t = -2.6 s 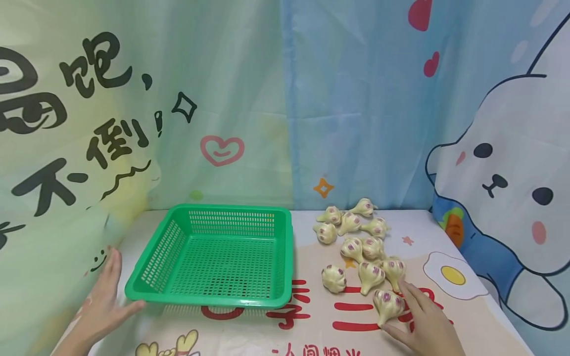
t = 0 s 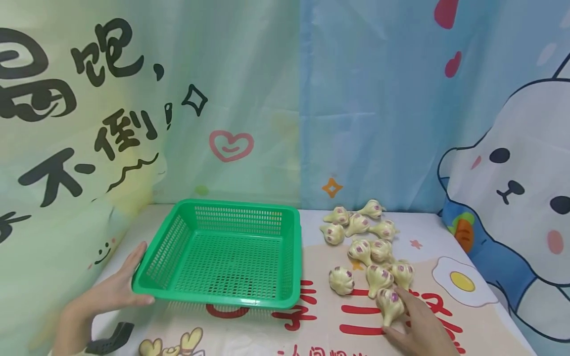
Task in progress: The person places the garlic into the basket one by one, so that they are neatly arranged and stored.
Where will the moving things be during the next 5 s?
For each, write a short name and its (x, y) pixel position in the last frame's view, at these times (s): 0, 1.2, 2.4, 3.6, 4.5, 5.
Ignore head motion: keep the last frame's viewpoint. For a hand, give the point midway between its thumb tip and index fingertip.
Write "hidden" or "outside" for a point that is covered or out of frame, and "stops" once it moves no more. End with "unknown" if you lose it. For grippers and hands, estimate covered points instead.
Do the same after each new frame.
white garlic bulb with purple marks: (390, 304) (374, 289) (341, 270) (306, 249) (283, 233) (273, 229)
right hand: (389, 304) (377, 289) (347, 270) (313, 250) (290, 235) (282, 228)

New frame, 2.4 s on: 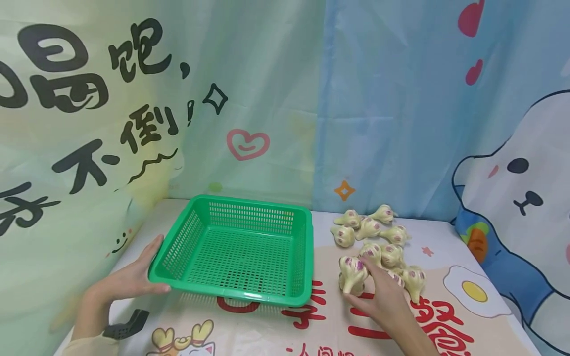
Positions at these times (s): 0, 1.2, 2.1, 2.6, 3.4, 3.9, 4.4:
white garlic bulb with purple marks: (353, 272) (319, 249) (296, 231) (286, 227) (278, 225) (275, 226) (271, 229)
right hand: (359, 272) (325, 250) (303, 234) (294, 227) (287, 224) (283, 224) (277, 227)

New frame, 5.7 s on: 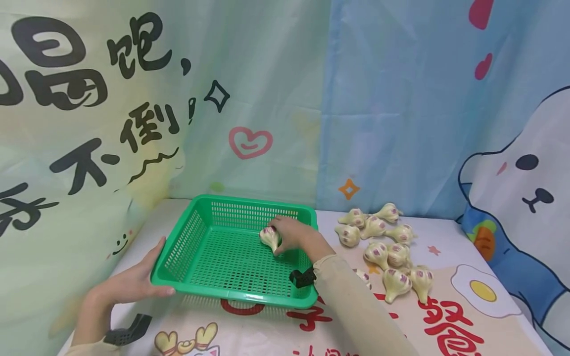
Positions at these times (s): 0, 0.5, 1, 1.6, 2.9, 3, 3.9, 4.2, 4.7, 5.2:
white garlic bulb with purple marks: (270, 237) (268, 237) (269, 241) (284, 244) stops
right hand: (277, 238) (275, 238) (274, 237) (280, 225) (346, 243) (350, 246) (361, 263) (361, 265) (359, 269) (358, 271)

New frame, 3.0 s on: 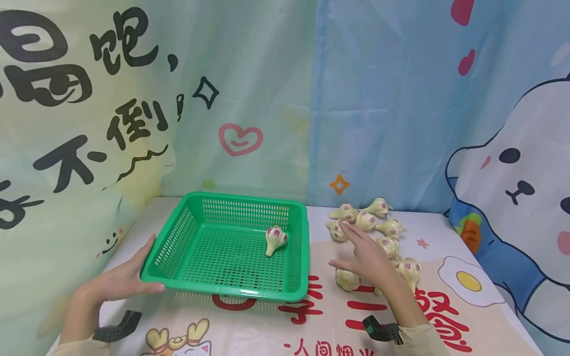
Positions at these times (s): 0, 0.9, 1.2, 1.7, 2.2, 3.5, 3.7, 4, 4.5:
white garlic bulb with purple marks: (347, 278) (347, 278) (347, 276) (344, 276) (344, 276) (343, 276) (343, 275) (342, 273) (339, 267)
right hand: (340, 240) (351, 256) (351, 259) (349, 262) (348, 264) (347, 266) (348, 265) (348, 263) (344, 258)

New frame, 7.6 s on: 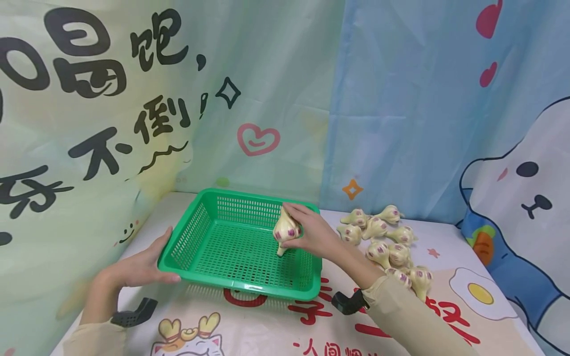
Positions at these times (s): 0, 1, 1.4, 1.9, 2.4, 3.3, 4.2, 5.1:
white garlic bulb with purple marks: (286, 227) (267, 218) (268, 221) (264, 228) (266, 229) (268, 236) stops
right hand: (289, 222) (270, 214) (271, 217) (267, 225) (269, 224) (270, 230) (270, 233) (271, 237)

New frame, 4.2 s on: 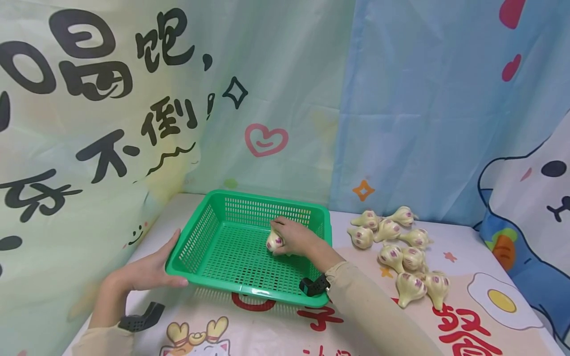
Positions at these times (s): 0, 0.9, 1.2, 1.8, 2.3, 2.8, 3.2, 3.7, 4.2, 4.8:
right hand: (279, 235) (280, 240) (279, 238) (280, 240) (279, 238) (278, 232) (279, 218) (319, 216) (374, 244) (402, 278)

